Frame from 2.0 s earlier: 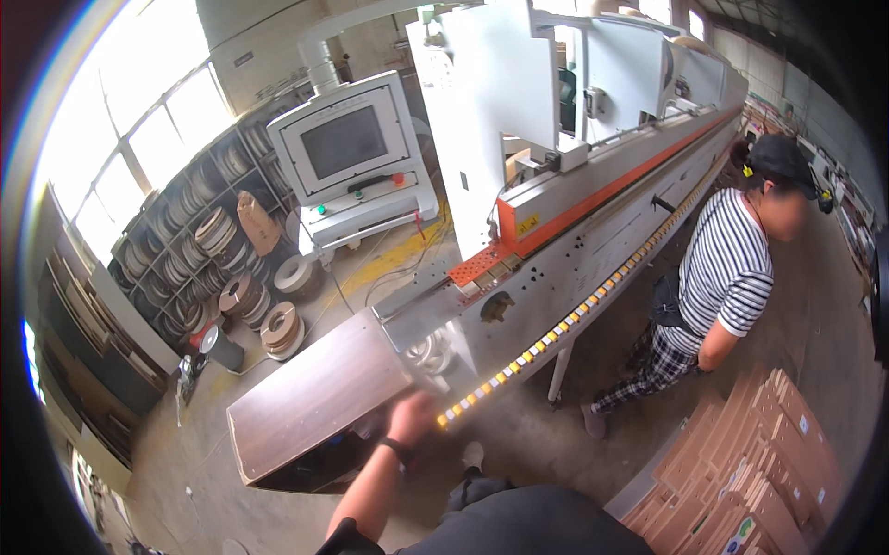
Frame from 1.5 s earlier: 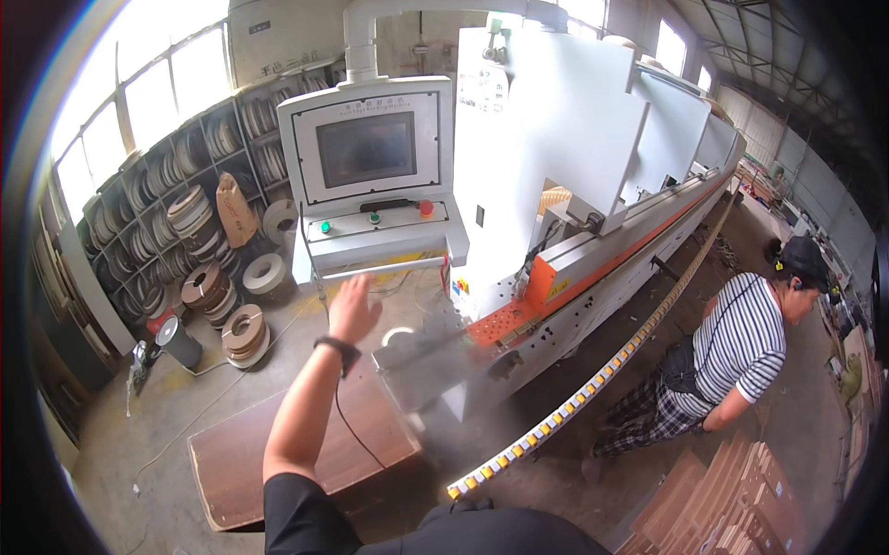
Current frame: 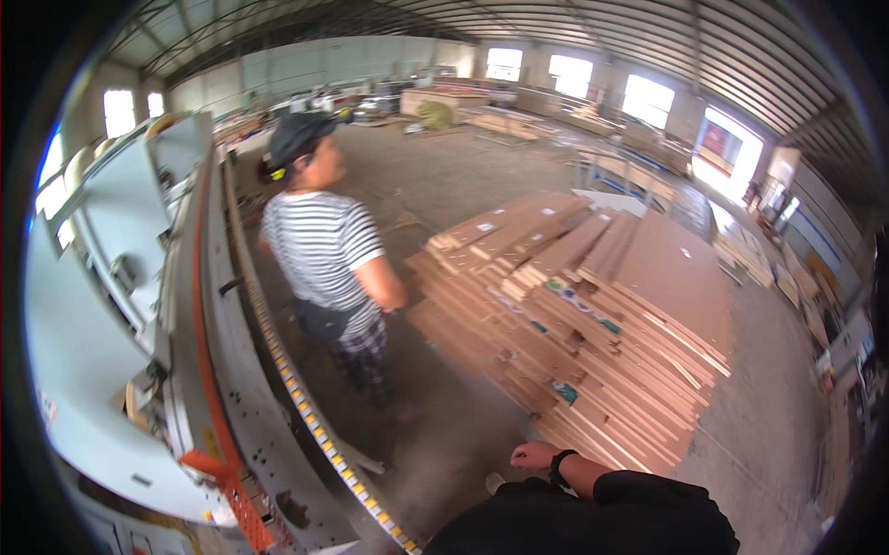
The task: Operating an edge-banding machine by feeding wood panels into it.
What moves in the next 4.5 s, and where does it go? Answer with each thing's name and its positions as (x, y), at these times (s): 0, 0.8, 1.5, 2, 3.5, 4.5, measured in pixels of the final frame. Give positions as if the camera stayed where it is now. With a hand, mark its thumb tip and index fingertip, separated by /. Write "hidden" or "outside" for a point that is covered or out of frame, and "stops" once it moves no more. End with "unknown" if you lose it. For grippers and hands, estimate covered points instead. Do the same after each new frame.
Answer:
narrow wood plank with white label: (563, 251) (563, 251) (563, 251) (573, 247) (452, 400) (417, 448)
left hand: outside (463, 489)/(461, 489) (462, 475)/(459, 476) (474, 463)/(471, 465) (358, 536)/(327, 531) (352, 510)/(354, 508)
right hand: (511, 460)/(512, 460) (547, 414)/(545, 416) (556, 316)/(554, 315) (550, 285)/(532, 258) (491, 364)/(465, 344) (448, 427)/(426, 408)

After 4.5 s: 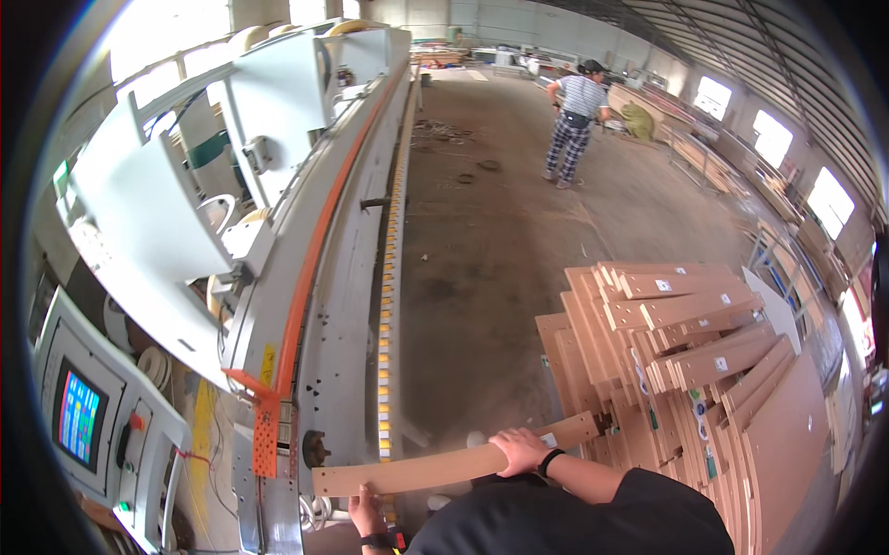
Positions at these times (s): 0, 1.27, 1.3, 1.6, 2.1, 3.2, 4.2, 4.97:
narrow wood plank with white label: (458, 465) (508, 466) (509, 466) (508, 467) (510, 470) (508, 472) (506, 475) (472, 474)
left hand: (360, 483)/(363, 481) (395, 436)/(392, 437) (395, 436)/(392, 437) (395, 436)/(392, 437) (394, 438)/(392, 439) (396, 439)/(394, 441) (394, 438)/(394, 441) (365, 471)/(366, 473)
right hand: (499, 469)/(493, 438) (486, 467)/(478, 454) (486, 467)/(479, 453) (487, 467)/(480, 455) (488, 463)/(480, 456) (489, 466)/(481, 459) (486, 469)/(479, 460) (481, 465)/(476, 458)

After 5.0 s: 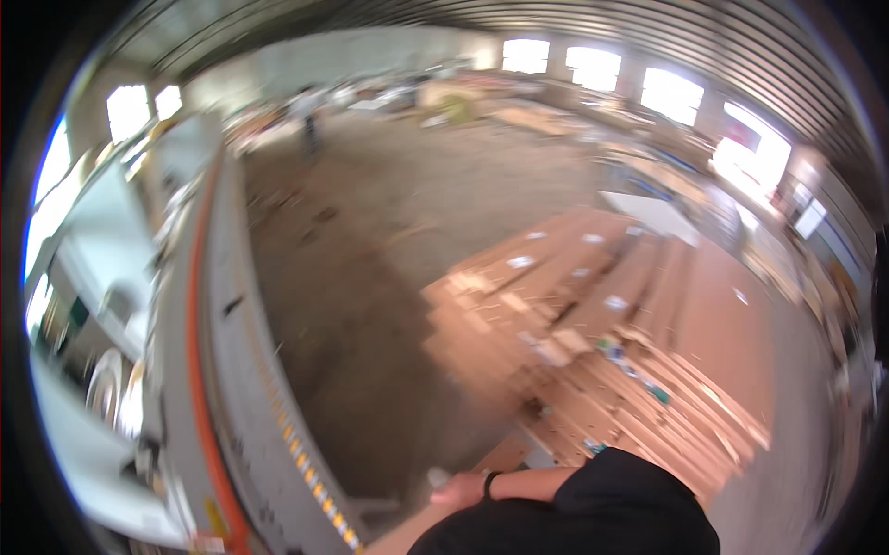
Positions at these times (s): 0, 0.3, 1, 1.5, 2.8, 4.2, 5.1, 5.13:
narrow wood plank with white label: (444, 511) (399, 530) (351, 535) (340, 525) (247, 227) stops
narrow wood plank with white label: (628, 301) (628, 301) (628, 301) (628, 301) (628, 301) (627, 297) (541, 369) (541, 372)
left hand: (353, 553)/(355, 553) outside (322, 554)/outside (315, 544)/outside (349, 502)/(349, 501) (335, 499)/(337, 494) (387, 485)/(396, 467) (370, 484)/(384, 465)
right hand: (446, 501)/(438, 496) (461, 508)/(438, 482) (412, 523)/(384, 496) (408, 511)/(382, 482) (472, 380)/(473, 355) (551, 381)/(554, 340) (424, 469)/(398, 432) (421, 473)/(394, 437)

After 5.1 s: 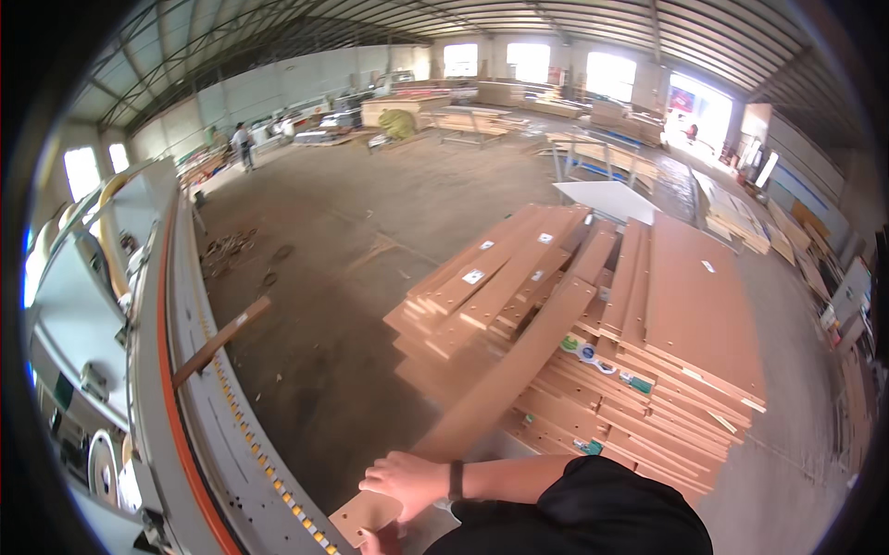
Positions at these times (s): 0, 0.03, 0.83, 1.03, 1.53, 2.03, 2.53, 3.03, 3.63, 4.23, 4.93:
narrow wood plank with white label: (482, 404) (482, 407) outside outside outside (306, 553) (214, 298) stops
narrow wood plank with white label: (586, 271) (586, 271) (586, 271) (586, 271) (586, 271) (586, 271) (586, 271) (586, 271) (572, 298) (458, 426) outside
left hand: (375, 530)/(381, 511) (360, 531)/(369, 511) outside outside outside outside (332, 553)/(330, 550) (338, 550)/(336, 545) (347, 541)/(346, 537) (355, 536)/(359, 528) outside
right hand: (404, 510)/(371, 480) (402, 514)/(368, 486) (444, 516)/(412, 498) (433, 533)/(403, 511) (416, 543)/(389, 522) (382, 515)/(356, 494) (369, 486)/(348, 465) (522, 379)/(507, 340) (524, 385)/(501, 368) (407, 510)/(386, 490) (448, 506)/(420, 487)

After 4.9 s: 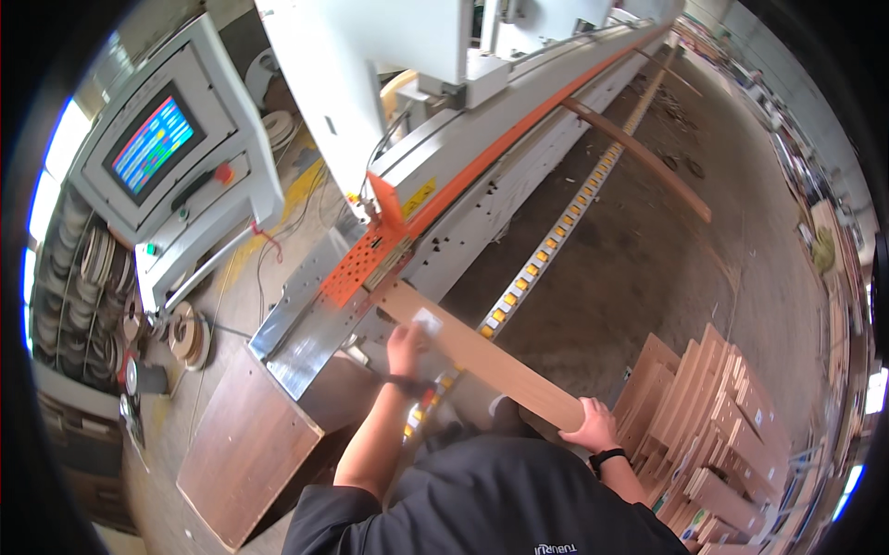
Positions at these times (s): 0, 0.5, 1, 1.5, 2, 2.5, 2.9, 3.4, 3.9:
narrow wood plank with white label: (489, 361) (449, 332) (487, 278) (615, 252) (740, 313) stops
narrow wood plank with white label: (745, 507) (745, 507) (745, 507) (745, 507) (745, 507) (738, 510) (724, 493) (684, 459) (524, 382)
left hand: (415, 320)/(417, 323) (420, 320)/(388, 309) (448, 284)/(414, 273) (491, 291)/(493, 290) (495, 322)/(497, 319) (494, 319)/(497, 316) (524, 351)/(529, 348) (553, 371)/(561, 373) (390, 298)/(399, 308)
right hand: (563, 428)/(580, 398) (522, 414)/(541, 374) (549, 375)/(564, 337) (581, 347)/(597, 316) (662, 455)/(684, 440) (685, 500)/(709, 472) (645, 460)/(670, 436) (574, 405)/(604, 370) (607, 452)/(622, 421)

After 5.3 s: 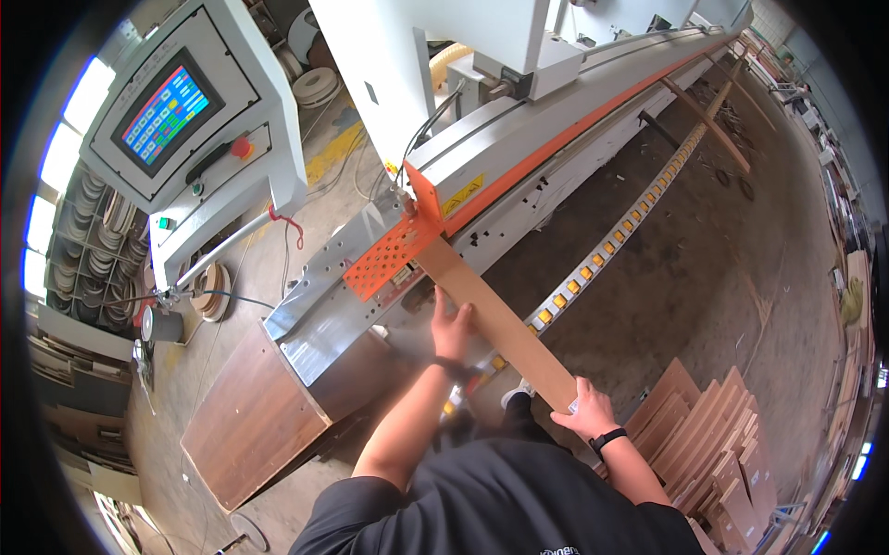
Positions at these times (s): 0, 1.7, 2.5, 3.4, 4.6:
narrow wood plank with white label: (503, 330) (725, 206) stops
narrow wood plank with white label: hidden outside (680, 524) (535, 409) (484, 356)
left hand: (467, 304)/(436, 286) (517, 316)/(515, 313) (587, 416)/(586, 411) (413, 305)/(422, 305) (446, 323)/(415, 303)
right hand: (555, 411)/(578, 376) (681, 528)/(691, 514) (599, 456)/(633, 437) (603, 493)/(628, 465) (541, 437)/(567, 402)

